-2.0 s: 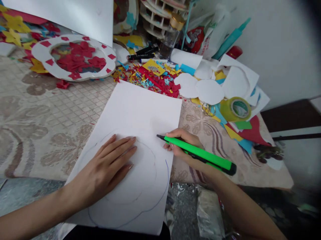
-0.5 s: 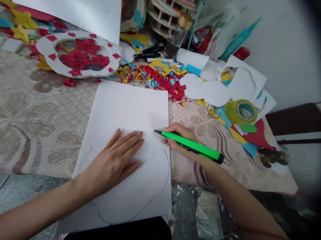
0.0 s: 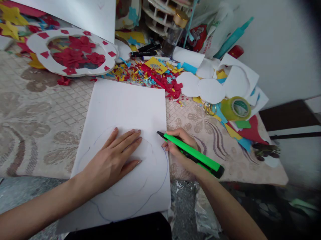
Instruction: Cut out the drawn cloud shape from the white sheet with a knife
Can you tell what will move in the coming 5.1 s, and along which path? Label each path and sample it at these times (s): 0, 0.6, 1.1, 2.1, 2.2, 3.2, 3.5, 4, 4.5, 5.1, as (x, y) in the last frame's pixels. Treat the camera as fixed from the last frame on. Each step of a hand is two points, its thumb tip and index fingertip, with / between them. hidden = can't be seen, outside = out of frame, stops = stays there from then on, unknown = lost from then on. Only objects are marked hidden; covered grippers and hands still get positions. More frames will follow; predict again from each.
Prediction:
green and black utility knife: (192, 154) (191, 164) (187, 175) (199, 185) (197, 185) (197, 176) (198, 177) (211, 160) (212, 153) (211, 155)
white sheet with cloud drawing: (123, 149) (123, 149) (123, 149) (123, 148) (123, 148) (123, 147) (124, 148) (138, 156) stops
small red paper scrap: (94, 80) (94, 80) (94, 80) (94, 80) (94, 80) (94, 80) (94, 80) (94, 80) (94, 80) (88, 93)
left hand: (138, 158)/(143, 141) (139, 159)/(143, 141) (140, 159)/(145, 142) (139, 160)/(142, 142) (139, 159)/(142, 142) (140, 159)/(142, 141) (139, 160)/(143, 141) (151, 170)/(158, 149) (147, 177)/(158, 156) (90, 90)/(83, 95)
right hand: (168, 144)/(167, 136) (169, 149)/(169, 141) (167, 153)/(168, 146) (175, 159)/(177, 150) (173, 159)/(175, 149) (173, 159)/(169, 149) (173, 159)/(170, 150) (184, 150)/(181, 143) (186, 146)/(182, 140) (187, 148)/(182, 141)

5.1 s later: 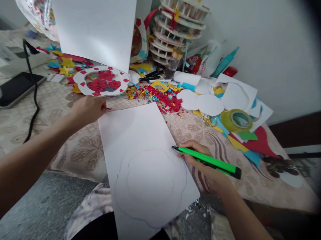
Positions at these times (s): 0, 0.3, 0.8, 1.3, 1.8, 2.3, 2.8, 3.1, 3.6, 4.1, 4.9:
green and black utility knife: (207, 161) (207, 161) (197, 149) (189, 142) (191, 144) (197, 149) (202, 157) (206, 164) (207, 172) (206, 167) (181, 127)
white sheet with cloud drawing: (140, 161) (140, 161) (133, 157) (129, 155) (128, 154) (128, 154) (127, 154) (126, 154) (126, 153) (122, 160) (116, 171)
left hand: (109, 106)/(103, 110) (135, 85)/(129, 74) (143, 177)/(152, 145) (151, 164)/(155, 144) stops
right hand: (185, 154)/(181, 148) (185, 155)/(180, 148) (175, 148)/(172, 142) (169, 142)/(164, 139) (171, 143)/(166, 140) (176, 146)/(171, 143) (180, 153)/(177, 147) (183, 156)/(179, 149) (182, 159)/(180, 152) (182, 155)/(180, 149) (163, 129)/(160, 126)

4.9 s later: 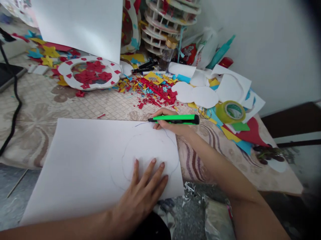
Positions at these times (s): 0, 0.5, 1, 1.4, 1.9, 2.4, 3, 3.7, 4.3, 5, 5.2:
green and black utility knife: (175, 119) (175, 122) (176, 120) (176, 118) (177, 119) (180, 120) (184, 125) (191, 135) (194, 145) (195, 156) (194, 159)
white sheet with cloud drawing: (110, 165) (113, 164) (112, 161) (112, 160) stops
left hand: (155, 198)/(167, 180) (147, 151)/(153, 142) (147, 148)/(153, 140) (147, 147)/(155, 138) stops
right hand: (156, 122)/(154, 119) (159, 123)/(155, 119) (160, 123)/(155, 119) (159, 123)/(155, 120) (161, 123)/(157, 121) (164, 123)/(160, 121) (167, 126)/(164, 123) (171, 132)/(169, 128) (172, 137)/(172, 132) (173, 144)/(173, 136) (173, 144)/(173, 138)

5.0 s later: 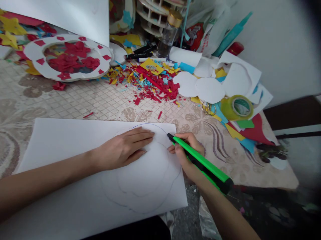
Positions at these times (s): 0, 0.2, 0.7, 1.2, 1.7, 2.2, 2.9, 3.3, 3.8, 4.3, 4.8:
green and black utility knife: (201, 162) (200, 166) (210, 162) (207, 160) (209, 160) (210, 164) (216, 179) (217, 183) (218, 190) (219, 199) (215, 201)
left hand: (145, 151)/(154, 140) (145, 151)/(155, 140) (144, 151)/(155, 140) (145, 151)/(156, 141) (145, 151)/(156, 141) (144, 151)/(156, 140) (145, 151)/(156, 141) (145, 151)/(155, 140) (146, 151)/(155, 141) (146, 151)/(154, 141) (151, 157)/(159, 146)
right hand: (176, 147)/(176, 138) (175, 147)/(176, 140) (184, 149)/(182, 140) (181, 149)/(177, 140) (183, 149)/(178, 142) (184, 153)/(180, 144) (187, 162)/(185, 152) (188, 163)/(187, 155) (189, 166)/(188, 158) (189, 171)/(190, 162) (188, 171)/(189, 162)

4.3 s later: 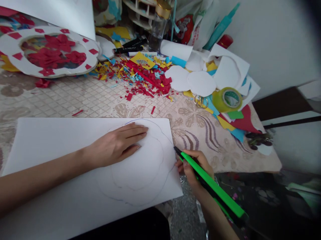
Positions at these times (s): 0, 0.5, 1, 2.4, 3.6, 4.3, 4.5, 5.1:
green and black utility knife: (211, 185) (207, 187) (213, 200) (209, 146) (199, 150) (201, 153) (204, 152) (200, 150)
white sheet with cloud drawing: (93, 167) (92, 168) (92, 169) (99, 150) hidden (97, 149) stops
left hand: (140, 146)/(148, 136) (145, 152)/(153, 140) (152, 167)/(162, 150) (160, 143)/(165, 129) unknown
right hand: (183, 162)/(183, 154) (182, 162)/(182, 154) (185, 169)/(186, 162) (190, 129)/(188, 123) (181, 136)/(180, 129) (184, 134)/(184, 127) (187, 134)/(187, 126) (183, 133)/(182, 126)

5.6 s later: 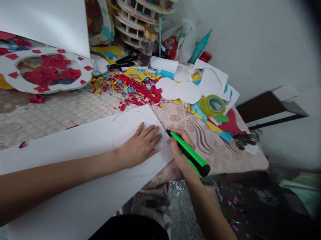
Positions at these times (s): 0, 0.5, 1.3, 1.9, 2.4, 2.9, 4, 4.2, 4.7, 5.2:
green and black utility knife: (188, 153) (187, 151) (196, 160) (210, 164) (228, 174) (226, 166) (184, 116) (178, 117) (184, 127) (181, 108)
white sheet with cloud drawing: (89, 161) (89, 161) (92, 163) (88, 172) outside (98, 151) (102, 153) (104, 152) (108, 159) (107, 158)
left hand: (157, 149)/(160, 137) (157, 149)/(160, 137) (156, 150)/(159, 133) (116, 206)/(138, 183) unknown
right hand: (173, 139)/(172, 132) (172, 139)/(170, 132) (181, 142)/(182, 136) (199, 146)/(200, 140) (216, 155)/(218, 147) (211, 149)/(210, 141) (169, 113)/(168, 107) (165, 114)/(162, 109) (167, 123)/(166, 119) (166, 106)/(165, 100)

